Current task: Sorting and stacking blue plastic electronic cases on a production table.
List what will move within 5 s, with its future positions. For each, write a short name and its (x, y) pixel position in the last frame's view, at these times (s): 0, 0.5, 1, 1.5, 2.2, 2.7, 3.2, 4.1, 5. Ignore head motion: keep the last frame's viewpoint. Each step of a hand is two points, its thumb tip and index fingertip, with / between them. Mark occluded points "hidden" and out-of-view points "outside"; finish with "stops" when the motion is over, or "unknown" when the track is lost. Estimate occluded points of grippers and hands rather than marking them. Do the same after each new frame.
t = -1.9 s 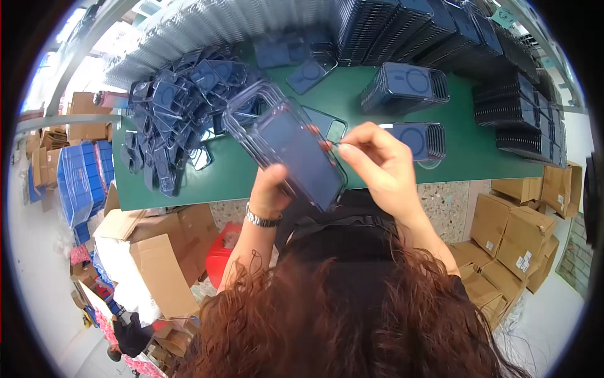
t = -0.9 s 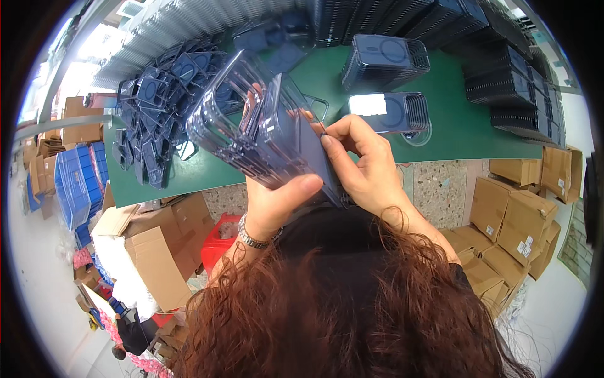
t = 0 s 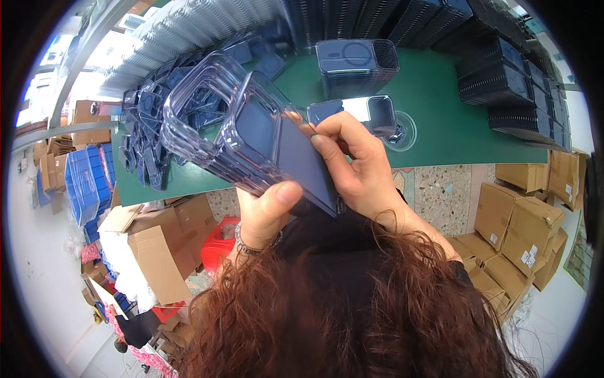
bunch of blue phone cases with clear rims: (255, 134) (297, 82) (372, 38) (366, 47) (305, 53) (358, 92) (347, 97) (359, 53) (355, 46)
left hand: (289, 188)/(282, 110) (348, 137)/(326, 83) (354, 66)/(362, 4) (348, 71)/(369, 23) (309, 68)/(324, 43) (392, 148)/(376, 82) (398, 165)/(363, 85) (396, 104)/(374, 53) (337, 68)/(353, 31)
right hand: (316, 138)/(317, 137) (350, 86)/(349, 85) (409, 116)/(411, 118) (389, 136)/(387, 131) (398, 128)/(397, 126) (392, 128)/(397, 129) (383, 114)/(388, 115) (397, 88)/(394, 85) (389, 136)/(387, 131)

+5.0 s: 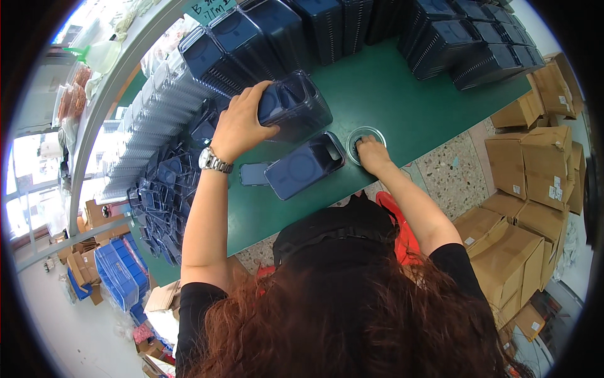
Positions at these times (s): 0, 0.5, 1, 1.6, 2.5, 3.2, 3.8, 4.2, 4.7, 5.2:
bunch of blue phone cases with clear rims: (278, 99) (230, 97) (274, 169) (281, 177) (300, 164) (299, 170) (266, 188) (280, 184) (295, 186) (281, 163)
left hand: (272, 127)/(269, 86) (259, 134)/(236, 91) (316, 212)/(296, 144) (336, 223)/(307, 151) (303, 191)/(286, 147) (297, 197)/(283, 151) (293, 238)/(295, 151) (322, 233)/(304, 153) (352, 232)/(304, 152) (296, 197)/(256, 148)
right hand: (363, 151)/(360, 147) (367, 146)/(365, 144) (321, 175)/(327, 175) (317, 176)/(316, 171) (368, 151)/(366, 146) (365, 145)/(366, 144) (318, 187)/(320, 184) (312, 180)/(310, 171) (311, 178)/(313, 174) (341, 171)/(341, 165)

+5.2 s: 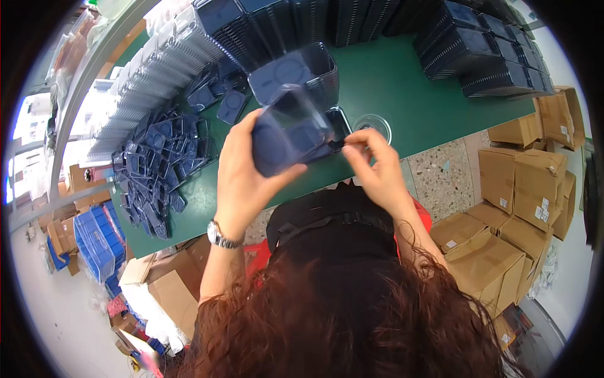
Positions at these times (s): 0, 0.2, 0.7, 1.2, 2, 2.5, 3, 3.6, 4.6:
bunch of blue phone cases with clear rims: (288, 130) (309, 133) hidden hidden hidden hidden hidden hidden hidden
shorter stack of blue phone cases: hidden (312, 141) (309, 134) (310, 135) (323, 134) (319, 110) (311, 109) (304, 111) (304, 111)
left hand: (298, 169)/(264, 111) (306, 165)/(290, 112) (307, 164)/(295, 114) (272, 128)/(268, 122) (290, 131)/(301, 129) (281, 118)/(299, 118) (247, 67)/(270, 65) (259, 156)/(257, 132) (222, 118)/(226, 110)
right hand: (347, 149)/(349, 143) (365, 139)/(367, 137) (358, 130)/(356, 121) (355, 114)/(345, 101) (351, 120)/(344, 119) (352, 99)/(345, 101) (382, 101)/(370, 105) (371, 139)/(374, 132) (357, 155)/(363, 144)

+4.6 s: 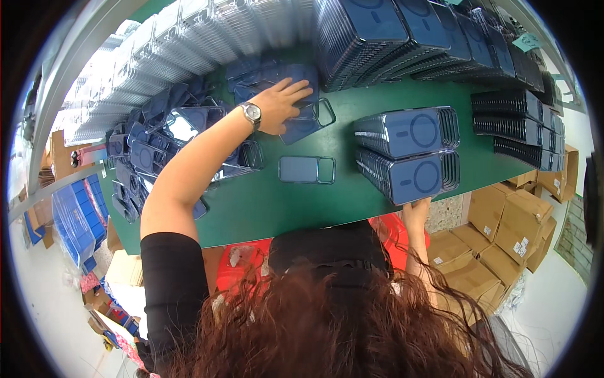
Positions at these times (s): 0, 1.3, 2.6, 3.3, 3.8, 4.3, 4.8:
small bunch of blue phone cases: hidden hidden (315, 224) (346, 230) (362, 239) (374, 239) (392, 251)
left hand: (281, 124)/(288, 116) (307, 150)/(303, 113) (302, 248)/(310, 199) (349, 250)/(347, 198) (358, 255)/(360, 215) (377, 255)/(376, 218) (396, 271)/(392, 224)
right hand: (408, 194)/(415, 185) (425, 166)/(431, 163) (336, 202)/(330, 208) (362, 197)/(353, 219) (428, 163)/(425, 158) (418, 168)/(415, 163) (435, 186)/(433, 187)

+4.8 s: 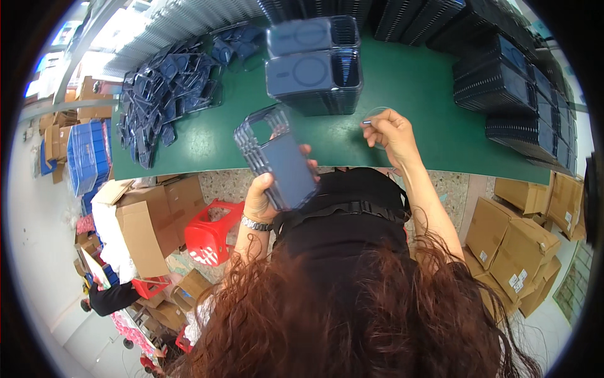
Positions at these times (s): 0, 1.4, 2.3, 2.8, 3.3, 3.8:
small bunch of blue phone cases: (277, 159) (280, 153) (262, 122) (235, 171) (290, 153) (290, 158)
tiny metallic blue button: (366, 123) (302, 143) hidden hidden hidden hidden
tiny metallic blue button: hidden hidden hidden hidden (373, 119) (451, 182)
left hand: (267, 174)/(293, 138) (309, 176)/(291, 142) (276, 138)/(244, 113) (210, 194)/(250, 126) (281, 172)/(303, 120) (272, 190)/(308, 120)
right hand: (370, 121)/(369, 123) (307, 149)/(308, 147) (379, 128)/(375, 122) (381, 125)/(378, 123) (378, 123)/(374, 123) (449, 175)/(464, 167)

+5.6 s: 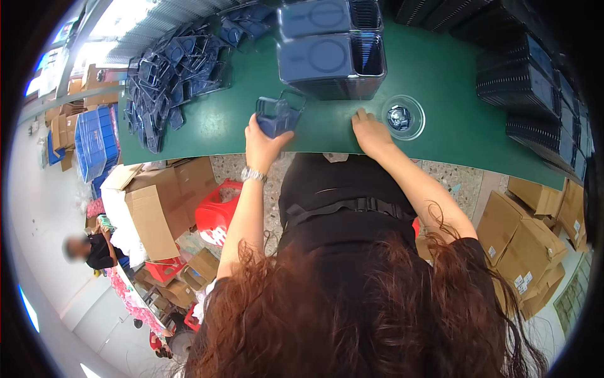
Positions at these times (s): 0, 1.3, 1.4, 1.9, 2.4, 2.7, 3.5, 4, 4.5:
small bunch of blue phone cases: (276, 118) (286, 110) (281, 110) (282, 147) (295, 144) (296, 145) (301, 147) (259, 133) (287, 110)
tiny metallic blue button: hidden (341, 124) (340, 124) (313, 133) (318, 133) hidden hidden hidden hidden
left hand: (289, 133)/(260, 112) (299, 127)/(267, 103) (297, 124)/(261, 103) (304, 172)/(295, 117) (329, 168)/(314, 117) (329, 159)/(309, 124) (352, 193)/(318, 122) (289, 136)/(265, 123) (299, 127)/(270, 106)
right hand: (356, 129)/(356, 121) (343, 128)/(346, 128) (343, 127)/(344, 127) (321, 138)/(323, 136) (326, 138)/(324, 135) (318, 139)/(320, 141) (326, 146)/(329, 141) (352, 133)/(355, 128) (404, 114)/(404, 109)

